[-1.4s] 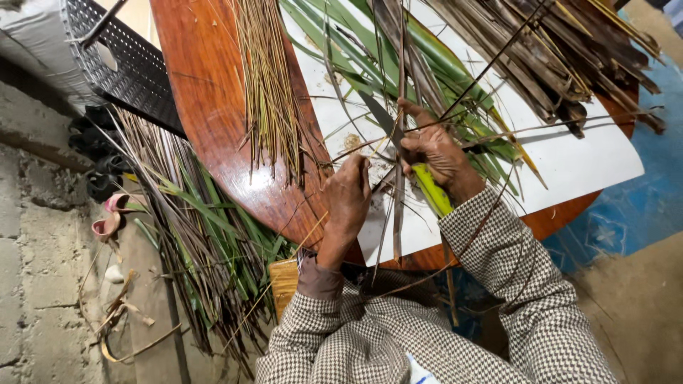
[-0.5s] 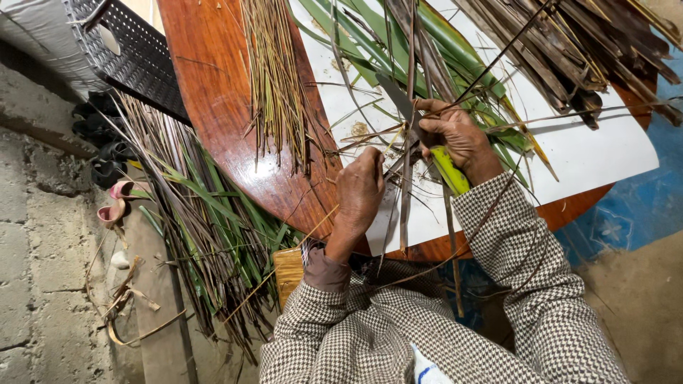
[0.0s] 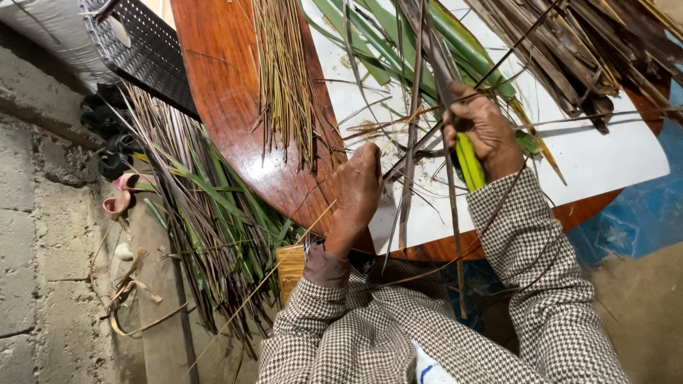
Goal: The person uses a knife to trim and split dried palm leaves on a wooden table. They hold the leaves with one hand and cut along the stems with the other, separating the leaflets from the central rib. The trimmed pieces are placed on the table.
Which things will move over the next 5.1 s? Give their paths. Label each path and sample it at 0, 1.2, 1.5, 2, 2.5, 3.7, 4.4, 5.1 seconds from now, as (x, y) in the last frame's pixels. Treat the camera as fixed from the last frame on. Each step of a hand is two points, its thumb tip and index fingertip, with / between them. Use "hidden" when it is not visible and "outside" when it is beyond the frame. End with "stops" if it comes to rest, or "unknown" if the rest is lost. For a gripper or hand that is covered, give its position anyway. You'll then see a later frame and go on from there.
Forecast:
knife with yellow-green handle: (458, 130) (434, 150) (429, 157) (436, 151) (434, 148) (453, 139) (428, 137) (414, 142)
thin brown leaf strips: (459, 105) (437, 125) (434, 127) (437, 123) (437, 124) (449, 113) (426, 125) (432, 121)
left hand: (376, 162)/(377, 160) (393, 107)/(389, 103) (376, 98)/(381, 89) (329, 91)/(310, 71) (313, 112)/(310, 95) (390, 153)/(395, 141) (374, 139)/(373, 137) (363, 118)/(364, 110)
right hand: (451, 104)/(450, 88) (423, 131)/(419, 129) (417, 140)/(411, 138) (425, 132)/(416, 119) (425, 133)/(416, 122) (445, 117)/(432, 106) (422, 119)/(419, 118) (410, 121)/(410, 121)

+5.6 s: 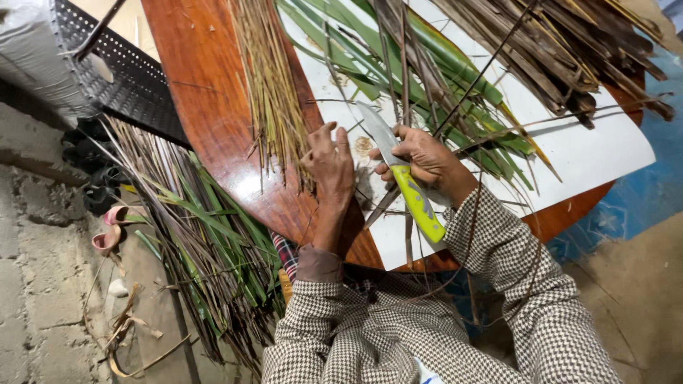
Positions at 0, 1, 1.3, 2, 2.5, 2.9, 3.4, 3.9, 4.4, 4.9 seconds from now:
knife with yellow-green handle: (398, 167) (409, 134) (401, 120) (380, 107) (400, 110) (398, 106) (385, 103) (387, 107) (383, 104) (375, 104)
thin brown leaf strips: (429, 137) (449, 127) (451, 127) (494, 115) (495, 144) (503, 148) (487, 149) (485, 149) (458, 150) hidden
bunch of dried palm leaves: hidden hidden hidden (506, 10) (506, 10) (506, 10) (506, 10) outside outside outside
left hand: (342, 129)/(337, 122) (400, 163)/(386, 161) (412, 173)/(395, 129) (384, 145)/(388, 119) (400, 146)/(407, 125) (397, 144)/(403, 121) (386, 143)/(393, 119) (389, 148)/(393, 122) (386, 145)/(392, 118) (384, 145)/(386, 115)
right hand: (388, 150)/(383, 139) (410, 115)/(411, 110) (404, 100)/(407, 95) (465, 64)/(477, 81) (517, 73)/(578, 15) (528, 67)/outside (499, 55)/outside (527, 40)/(524, 13) (472, 31)/outside (408, 60)/(430, 14)

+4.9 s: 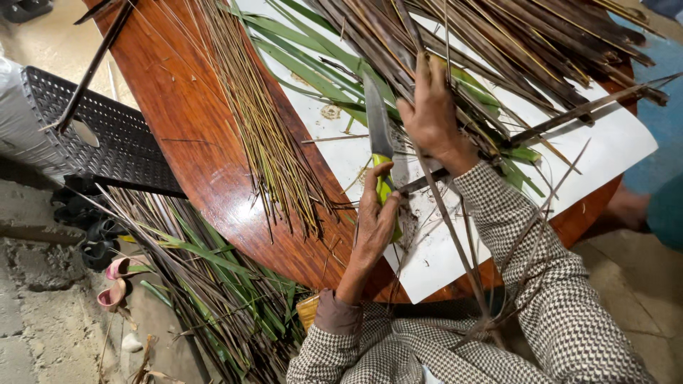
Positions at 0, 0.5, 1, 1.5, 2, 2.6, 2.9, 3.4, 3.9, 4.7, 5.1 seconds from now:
knife with yellow-green handle: (381, 156) (378, 150) (441, 94) (428, 114) (477, 125) (445, 55) (438, 58) (464, 89) (462, 104) (449, 138) (443, 156)
bunch of dried palm leaves: (400, 53) (431, 106) (431, 106) (431, 106) (431, 106) (431, 106) (431, 106) (440, 109) (432, 122) (407, 130) (400, 131)
left hand: (398, 196)/(394, 164) (388, 185)/(379, 171) (527, 354)/(503, 311) (452, 256)/(461, 271) (457, 240)/(446, 200) (427, 188)/(449, 172) (424, 185)/(454, 170) (431, 182)/(464, 159) (437, 207)/(456, 183) (413, 167)/(411, 175) (394, 139)/(388, 139)
right hand: (404, 99)/(421, 53) (381, 126)/(387, 125) (445, 80)/(436, 80) (428, 101)/(418, 89) (474, 116)/(470, 99) (443, 53)/(451, 52) (447, 69)/(442, 63) (460, 99)/(460, 92) (446, 113)/(444, 112) (424, 147)/(419, 133) (409, 161)/(400, 144)

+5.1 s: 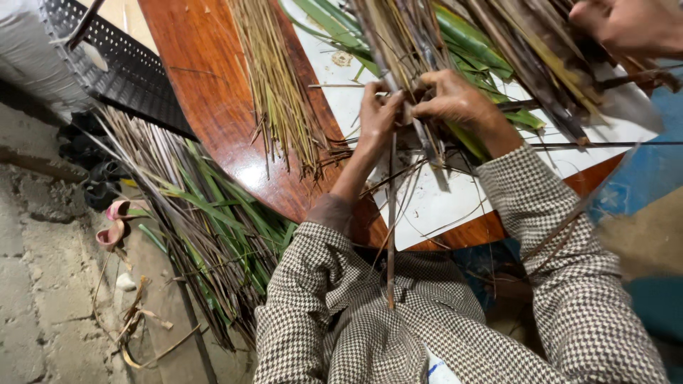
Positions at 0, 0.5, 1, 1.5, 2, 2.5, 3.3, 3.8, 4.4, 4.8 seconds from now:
knife with yellow-green handle: (446, 112) (450, 102) (439, 111) (436, 56) (458, 46) (436, 133) (453, 118) (440, 115) (428, 142) (431, 165)
long dried palm leaf: hidden hidden hidden hidden hidden (392, 70) (391, 111) (373, 69) (393, 56) (412, 61)
left hand: (399, 90)/(393, 91) (393, 129)/(390, 120) (401, 143)/(394, 150) (389, 107)/(383, 86) (401, 128)/(391, 91) (385, 89)/(387, 89) (417, 160)/(403, 129) (378, 133)/(372, 99) (375, 108)/(375, 98) (355, 117)/(358, 107)
right hand: (411, 114)/(405, 97) (433, 100)/(425, 92) (407, 114)/(410, 104) (428, 65)/(431, 61) (446, 51)/(445, 39) (416, 134)/(421, 138) (433, 88)/(422, 107) (452, 68)/(414, 92) (413, 116)/(407, 91) (412, 144)/(401, 118)

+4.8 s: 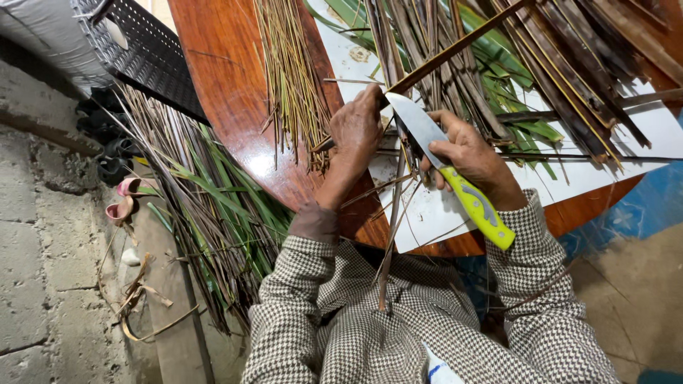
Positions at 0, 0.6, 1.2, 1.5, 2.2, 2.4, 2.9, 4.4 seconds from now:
knife with yellow-green handle: (446, 169) (443, 172) (433, 179) (430, 182) (429, 182) (427, 183) (432, 175) (427, 146)
long dried palm leaf: (438, 61) (438, 61) (435, 61) (434, 64) (433, 63) (433, 64) (429, 59) (437, 75)
left hand: (372, 113)/(377, 103) (379, 103)/(372, 107) (379, 102)/(373, 106) (380, 106)/(374, 109) (378, 105)/(375, 108) (376, 109)/(374, 106) (370, 113)/(373, 109) (382, 120)/(384, 120)
right hand: (429, 145)/(420, 119) (425, 148)/(415, 123) (419, 154)/(411, 107) (417, 157)/(411, 109) (415, 156)/(411, 108) (415, 159)/(411, 111) (416, 150)/(409, 107) (407, 119)/(404, 115)

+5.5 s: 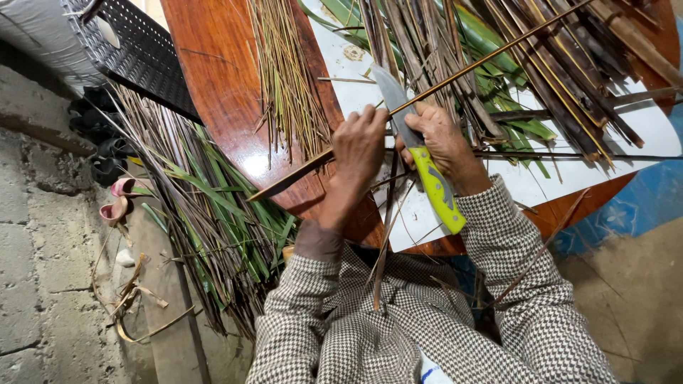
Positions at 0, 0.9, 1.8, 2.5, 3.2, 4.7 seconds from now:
knife with yellow-green handle: (417, 148) (428, 139) (429, 141) (426, 139) (433, 138) (449, 127)
long dried palm leaf: (422, 96) (394, 112) (381, 122) (383, 117) (361, 134) (331, 149)
left hand: (377, 124)/(380, 124) (341, 141)/(342, 149) (373, 128)/(374, 130) (378, 121)/(382, 121) (373, 126)/(372, 131) (347, 141)/(345, 144)
right hand: (403, 114)/(402, 119) (414, 108)/(414, 112) (410, 110)/(411, 113) (416, 109)/(415, 107) (417, 107)/(415, 108) (438, 98)/(438, 99)

